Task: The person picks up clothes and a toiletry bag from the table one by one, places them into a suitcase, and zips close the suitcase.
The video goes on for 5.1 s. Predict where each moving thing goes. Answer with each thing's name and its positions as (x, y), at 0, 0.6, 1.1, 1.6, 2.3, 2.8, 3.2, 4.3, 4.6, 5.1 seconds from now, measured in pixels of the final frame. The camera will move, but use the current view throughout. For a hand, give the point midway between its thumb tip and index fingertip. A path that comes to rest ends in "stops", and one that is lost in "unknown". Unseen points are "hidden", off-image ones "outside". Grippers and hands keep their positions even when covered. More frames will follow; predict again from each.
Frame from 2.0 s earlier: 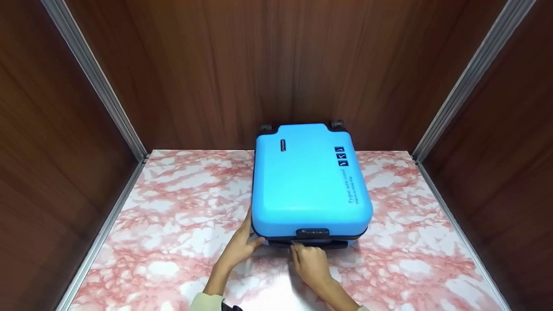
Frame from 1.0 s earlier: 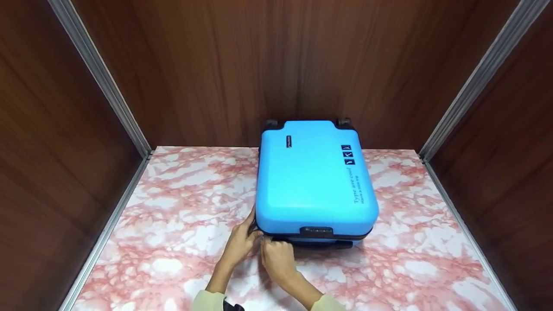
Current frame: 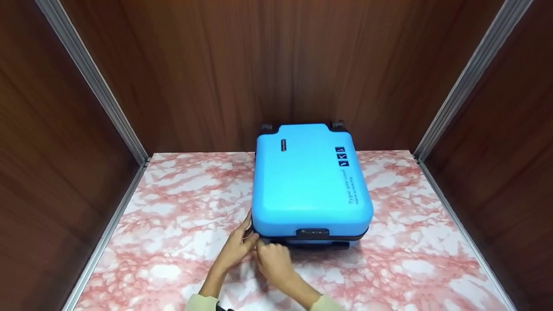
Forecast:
blue hard-shell suitcase: (310, 183) (308, 184) (309, 186) (312, 195) (312, 195) (312, 195) (308, 193) (303, 181) stops
left hand: (260, 217) (257, 197) (263, 200) (293, 241) (243, 186) (244, 173) (245, 177) (259, 208) stops
right hand: (263, 247) (357, 198) (368, 194) (381, 177) (383, 203) (367, 217) (371, 204) (373, 176) (373, 174) (374, 205)

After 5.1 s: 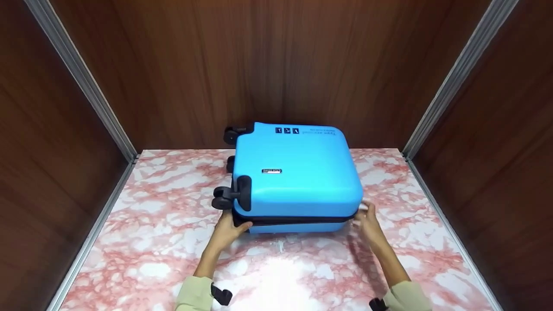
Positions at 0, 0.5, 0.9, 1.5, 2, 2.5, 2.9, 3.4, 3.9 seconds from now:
right hand: (362, 201) (355, 215) (356, 214) (347, 221) (344, 225) (328, 227) (318, 227) (293, 229) (269, 229)

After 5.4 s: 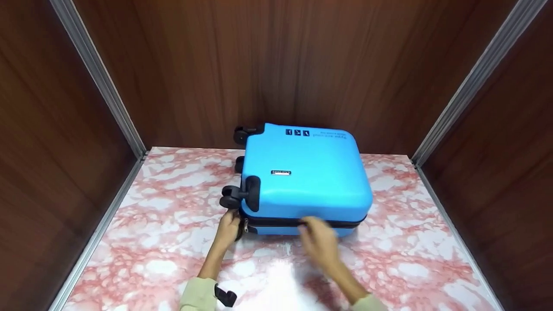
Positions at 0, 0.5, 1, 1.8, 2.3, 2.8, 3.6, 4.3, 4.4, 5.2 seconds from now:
blue hard-shell suitcase: (304, 179) (306, 181) (311, 190) (311, 189) (307, 189) (287, 183) (293, 188) stops
left hand: (245, 209) (249, 215) (258, 233) (248, 168) (243, 173) (232, 204) (244, 213) stops
right hand: (304, 219) (371, 192) (394, 186) (343, 220) (343, 213) (348, 181) (348, 194) (349, 196) (350, 199) (352, 230)

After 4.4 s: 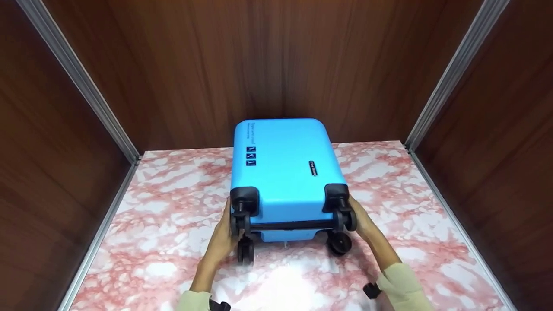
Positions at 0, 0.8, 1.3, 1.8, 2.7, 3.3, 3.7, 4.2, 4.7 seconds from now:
right hand: (343, 188) (348, 218) (342, 222) (340, 225) (332, 231) (329, 230) (319, 232) (300, 237) (293, 238)

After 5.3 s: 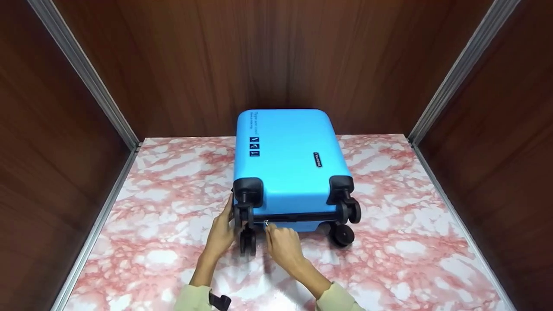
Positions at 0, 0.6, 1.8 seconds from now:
right hand: (274, 229) (262, 227) (242, 228)

